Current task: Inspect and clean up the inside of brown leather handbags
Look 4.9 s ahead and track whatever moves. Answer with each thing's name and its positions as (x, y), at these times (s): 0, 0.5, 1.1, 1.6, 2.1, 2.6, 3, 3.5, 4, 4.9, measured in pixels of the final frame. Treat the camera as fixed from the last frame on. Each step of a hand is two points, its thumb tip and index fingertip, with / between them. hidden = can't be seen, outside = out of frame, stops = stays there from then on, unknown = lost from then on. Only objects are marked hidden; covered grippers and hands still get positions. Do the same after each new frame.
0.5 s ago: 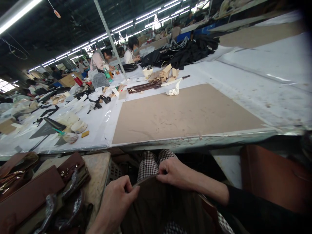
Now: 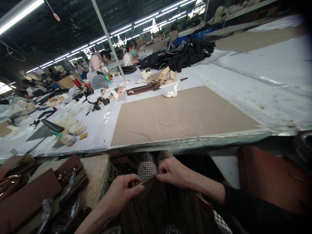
olive and brown leather handbag: (163, 207) (164, 208) (170, 210) (172, 208) (176, 207) (173, 204) (177, 208) (175, 209) (178, 210) (180, 212)
left hand: (143, 187)/(143, 189) (145, 187)/(145, 196) (152, 183)/(149, 191) (152, 183)/(144, 194) (155, 195)/(150, 190) (163, 181)/(154, 187) (158, 183)/(149, 189) (142, 200)/(157, 181) (169, 197)/(165, 197) (168, 194)/(163, 200)
right hand: (161, 177)/(164, 181) (162, 178)/(167, 182) (163, 182)/(167, 184) (170, 181)/(175, 188) (171, 180)/(178, 185) (187, 176)/(184, 171) (213, 210)/(196, 176) (205, 210)/(187, 180) (200, 197)/(186, 183) (196, 202)/(185, 190)

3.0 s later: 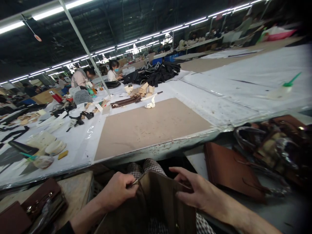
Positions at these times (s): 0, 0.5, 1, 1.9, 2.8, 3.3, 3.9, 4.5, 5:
olive and brown leather handbag: (151, 205) (150, 205) (152, 205) (154, 207) (149, 202) (150, 202) (150, 204) (146, 207) (146, 208)
left hand: (136, 186)/(129, 194) (121, 205)/(135, 184) (145, 196)/(141, 197) (145, 195)/(141, 201) (143, 183)/(140, 186) (142, 183)/(137, 186) (140, 184)/(134, 187) (140, 185)/(134, 188) (140, 187)/(134, 182)
right hand: (177, 197)/(165, 173) (173, 200)/(160, 178) (167, 189)/(160, 181) (166, 194)/(158, 187) (158, 185)/(159, 191) (160, 187)/(157, 190) (160, 187)/(156, 182) (160, 186)/(156, 186) (162, 186)/(161, 195)

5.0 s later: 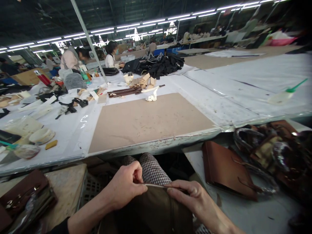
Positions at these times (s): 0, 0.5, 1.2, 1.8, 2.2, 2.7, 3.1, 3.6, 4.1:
olive and brown leather handbag: (151, 211) (150, 208) (148, 206) (148, 208) (149, 211) (149, 215) (149, 213) (145, 232) (142, 220)
left hand: (144, 187)/(137, 182) (139, 194)/(136, 182) (131, 191)/(127, 194) (125, 198)/(132, 197) (130, 209)/(134, 196) (132, 187)/(120, 200) (116, 206)/(121, 208) outside (105, 220)/outside
right hand: (170, 187)/(166, 196) (152, 193)/(156, 194) (136, 187)/(142, 189) (139, 188)/(139, 193) (141, 188)/(137, 192) (139, 190)/(140, 196) (155, 188)/(152, 192) (144, 200)/(128, 175) (134, 197)/(134, 200)

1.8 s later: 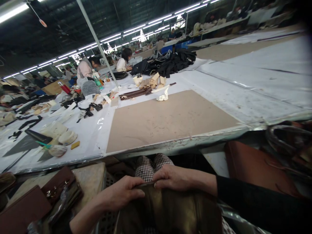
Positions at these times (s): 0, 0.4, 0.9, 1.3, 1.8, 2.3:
olive and brown leather handbag: (168, 209) (169, 212) (170, 216) (169, 214) (167, 232) (163, 220)
left hand: (145, 197)/(151, 196) (151, 208)/(153, 195) (150, 187)/(140, 199) (136, 203)/(141, 207) (133, 231)/outside (128, 216)/(129, 231)
right hand: (157, 188)/(157, 194) (159, 189)/(156, 193) (157, 190)/(159, 196) (174, 189)/(170, 193) (164, 200)/(145, 175) (153, 197)/(153, 199)

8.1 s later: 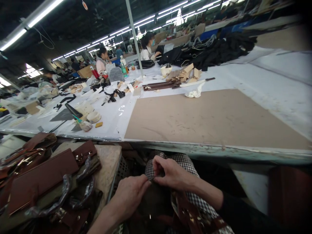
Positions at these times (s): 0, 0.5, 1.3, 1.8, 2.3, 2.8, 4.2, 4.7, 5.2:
olive and brown leather handbag: (163, 208) (165, 215) (174, 212) (195, 221) (195, 217) (200, 217) (194, 209) (196, 213) (196, 213)
left hand: (148, 183)/(146, 192) (141, 199)/(146, 187) (148, 183)/(149, 185) (167, 205)/(182, 193) (174, 195)/(176, 198) (174, 199)/(174, 201) (176, 183)/(169, 188) (174, 181)/(166, 186) (174, 180)/(166, 185)
right hand: (159, 180)/(157, 173) (158, 185)/(155, 176) (221, 224)/(207, 181) (228, 229)/(227, 217) (225, 214)/(218, 206) (223, 209)/(213, 199) (210, 199)/(215, 204) (219, 210)/(208, 191) (218, 205)/(208, 204)

